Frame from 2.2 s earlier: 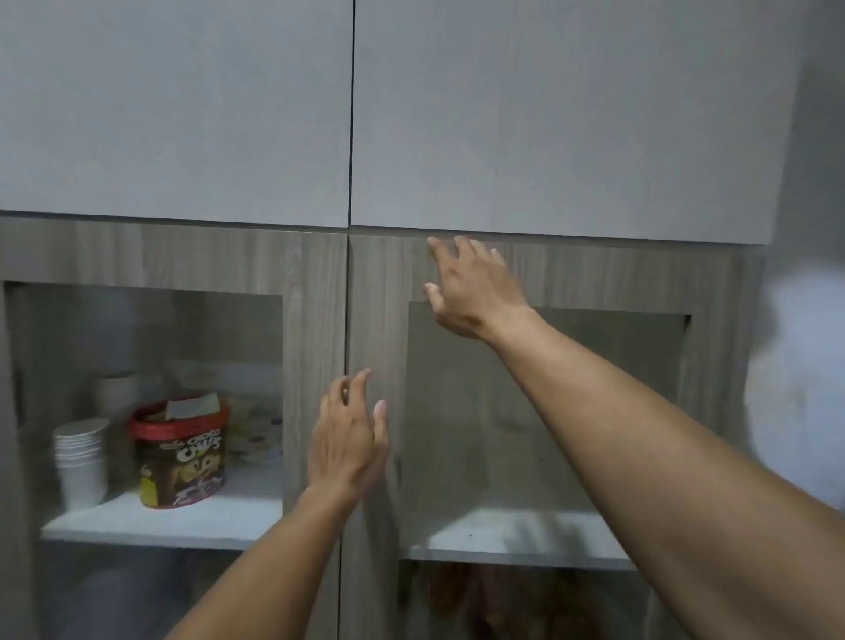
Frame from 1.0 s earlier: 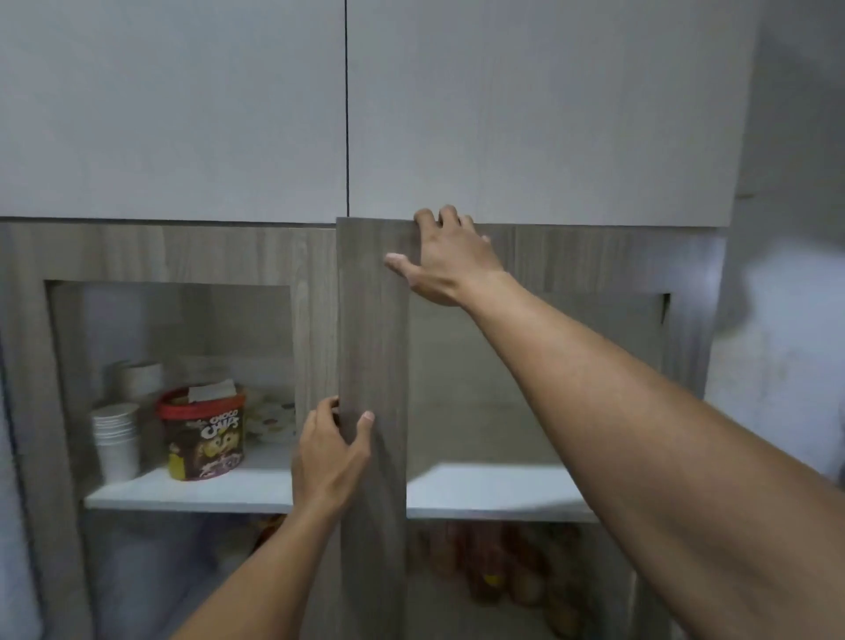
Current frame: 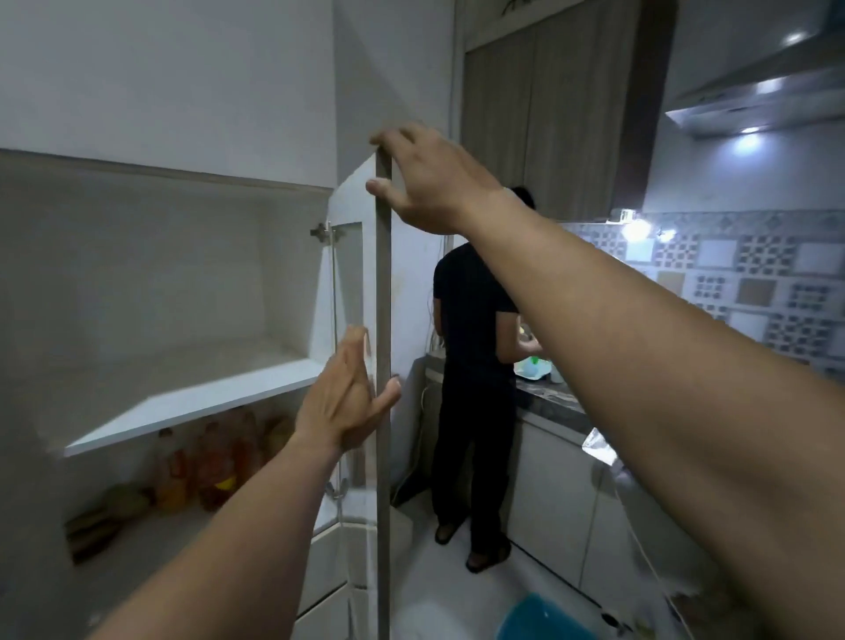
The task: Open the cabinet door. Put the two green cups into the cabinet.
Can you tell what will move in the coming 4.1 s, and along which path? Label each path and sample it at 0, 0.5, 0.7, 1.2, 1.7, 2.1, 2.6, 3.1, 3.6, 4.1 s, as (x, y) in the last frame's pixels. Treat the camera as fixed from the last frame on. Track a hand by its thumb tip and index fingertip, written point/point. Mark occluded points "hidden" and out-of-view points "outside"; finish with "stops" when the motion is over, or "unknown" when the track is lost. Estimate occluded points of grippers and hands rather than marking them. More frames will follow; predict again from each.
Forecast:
wood-framed glass cabinet door: (359, 422) (409, 410) (414, 403) (426, 394) (425, 389) (437, 373) stops
left hand: (399, 376)/(367, 330) (522, 354)/(477, 301) (540, 348)/(497, 298) (561, 338)/(515, 293) (564, 332)/(523, 287) (529, 309)/(494, 279) (290, 340)/(265, 306) outside unknown
right hand: (372, 179)/(378, 139) (521, 206)/(522, 165) (543, 214)/(543, 170) (565, 216)/(560, 176) (564, 217)/(563, 179) (536, 216)/(529, 183) (341, 291)/(336, 260) outside outside outside

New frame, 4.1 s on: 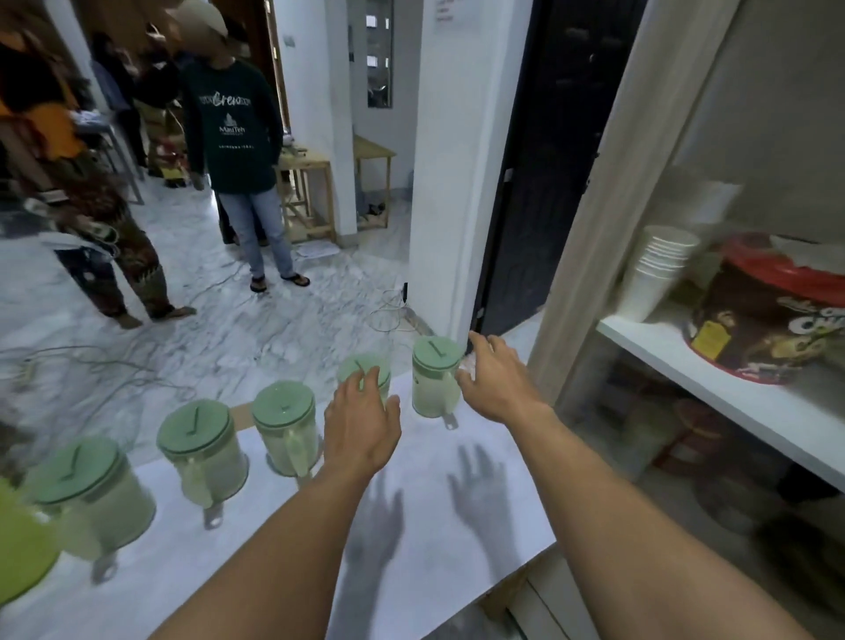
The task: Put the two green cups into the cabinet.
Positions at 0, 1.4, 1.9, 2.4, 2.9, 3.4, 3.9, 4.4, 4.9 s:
pale green lidded cup: (437, 376) (459, 355) (552, 360) outside hidden hidden hidden hidden outside
pale green lidded cup: (363, 380) (372, 355) (425, 321) (623, 391) hidden hidden hidden outside outside
left hand: (391, 395)/(369, 368) (391, 361)/(390, 372) (427, 336)/(422, 356) (655, 418)/(645, 448) unknown
right hand: (463, 368)/(475, 334) (465, 357)/(464, 365) (563, 360)/(557, 368) outside unknown

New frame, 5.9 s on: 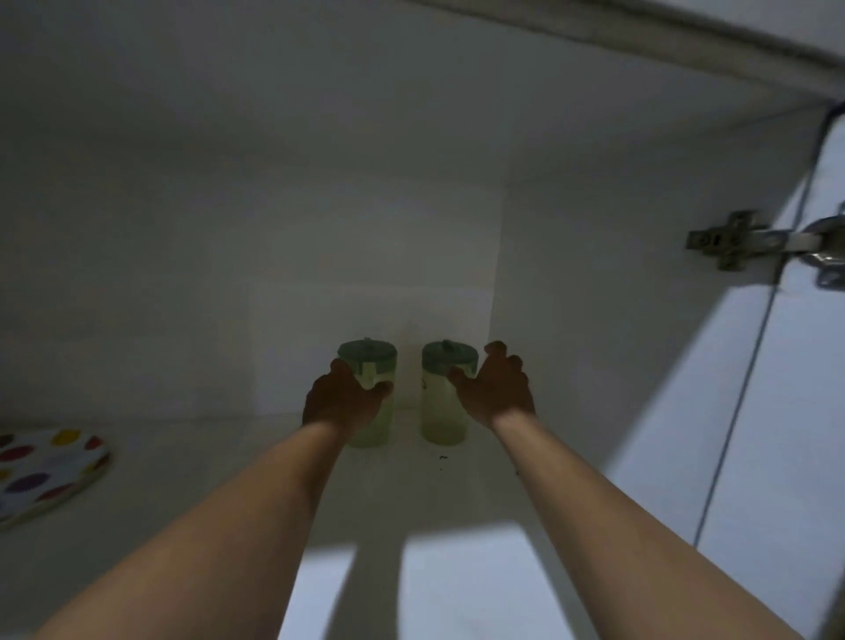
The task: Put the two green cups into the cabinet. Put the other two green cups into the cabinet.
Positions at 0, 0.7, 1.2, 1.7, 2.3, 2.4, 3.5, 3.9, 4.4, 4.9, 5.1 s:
left hand: (390, 381)/(344, 371) (128, 560)/(128, 420) unknown
right hand: (446, 365)/(486, 351) (308, 523)/(397, 431) unknown

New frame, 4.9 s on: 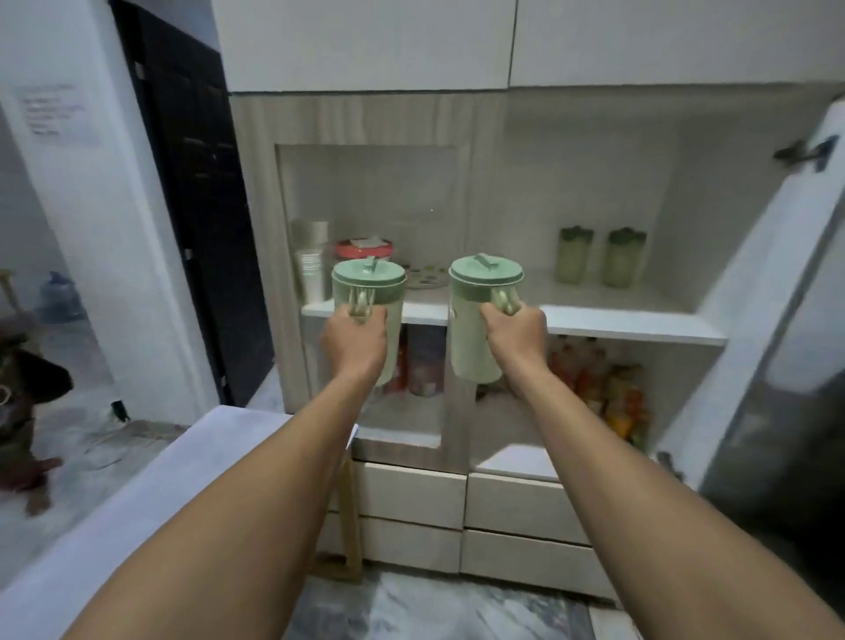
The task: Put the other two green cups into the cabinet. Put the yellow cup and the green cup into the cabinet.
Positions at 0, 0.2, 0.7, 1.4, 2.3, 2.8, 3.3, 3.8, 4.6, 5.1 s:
pale green lidded cup: (482, 318) (566, 309) (684, 291) (625, 250) (552, 250) (543, 249) (547, 248) (547, 248) (547, 248) hidden
pale green lidded cup: (368, 319) (452, 304) (580, 277) (553, 244) (510, 251) (507, 248) (506, 245) (506, 245) (506, 245) hidden
left hand: (377, 306)/(377, 316) (462, 286)/(461, 296) (590, 264)/(588, 272) (560, 235)/(561, 242) (516, 246)/(512, 252) (514, 244)/(505, 251) (535, 241)/(511, 240) (562, 224)/(550, 217) (349, 271)/(313, 250) (85, 459)/(20, 449)
right hand: (485, 305)/(487, 315) (570, 296)/(568, 308) (687, 279)/(683, 291) (629, 246)/(626, 251) (549, 250)/(556, 253) (540, 244)/(542, 251) (553, 237)/(571, 227) (585, 228)/(596, 214) (390, 253)/(398, 218) (130, 396)/(147, 347)

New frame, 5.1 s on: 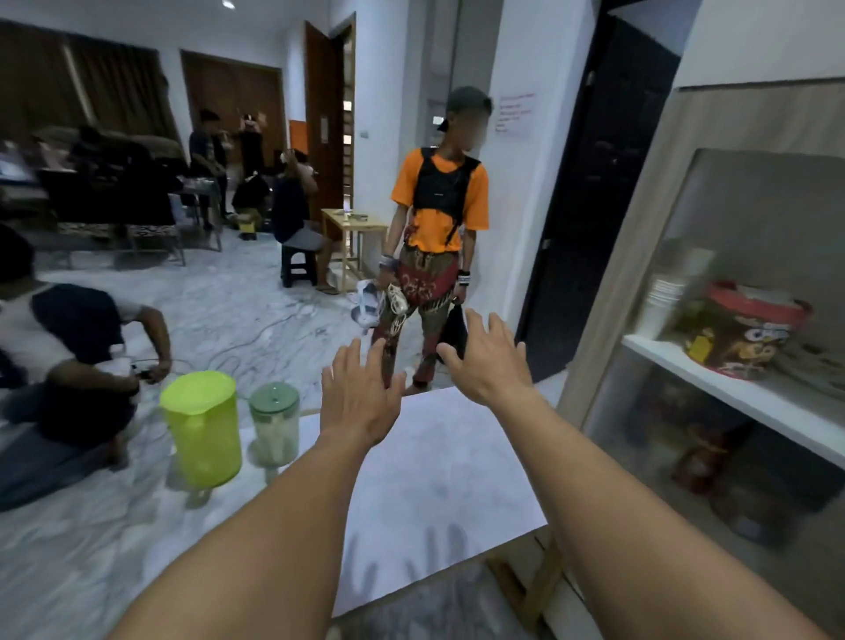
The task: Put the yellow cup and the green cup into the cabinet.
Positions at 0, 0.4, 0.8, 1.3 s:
left hand: (399, 368)/(377, 339) (244, 427)/(217, 422) (215, 432)/(175, 447) (203, 414)/(209, 438)
right hand: (442, 340)/(471, 309) (299, 395)/(325, 367) (264, 436)/(286, 421) (256, 430)/(264, 439)

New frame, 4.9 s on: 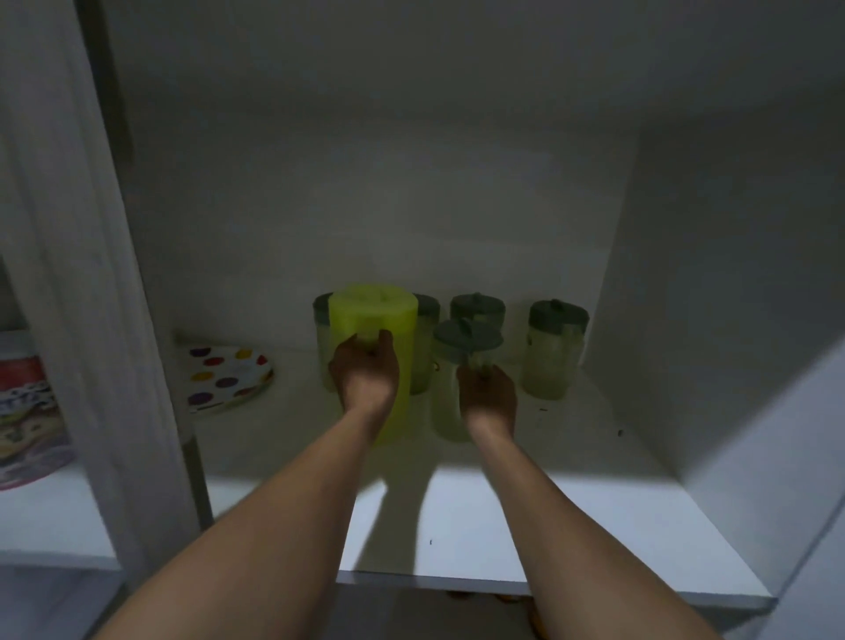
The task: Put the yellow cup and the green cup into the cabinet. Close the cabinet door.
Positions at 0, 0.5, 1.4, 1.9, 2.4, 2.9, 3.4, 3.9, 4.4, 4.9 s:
wood-framed glass cabinet door: (819, 594) (819, 594) (819, 594) (819, 594) (819, 594) outside outside outside (536, 534) (518, 468)
large yellow lidded cup: (374, 360) (376, 358) (353, 374) stops
left hand: (378, 327)/(376, 363) (389, 327)/(386, 359) (437, 321)/(407, 325) outside unknown
right hand: (461, 368)/(460, 386) (455, 368)/(467, 375) (568, 409)/(587, 372) unknown

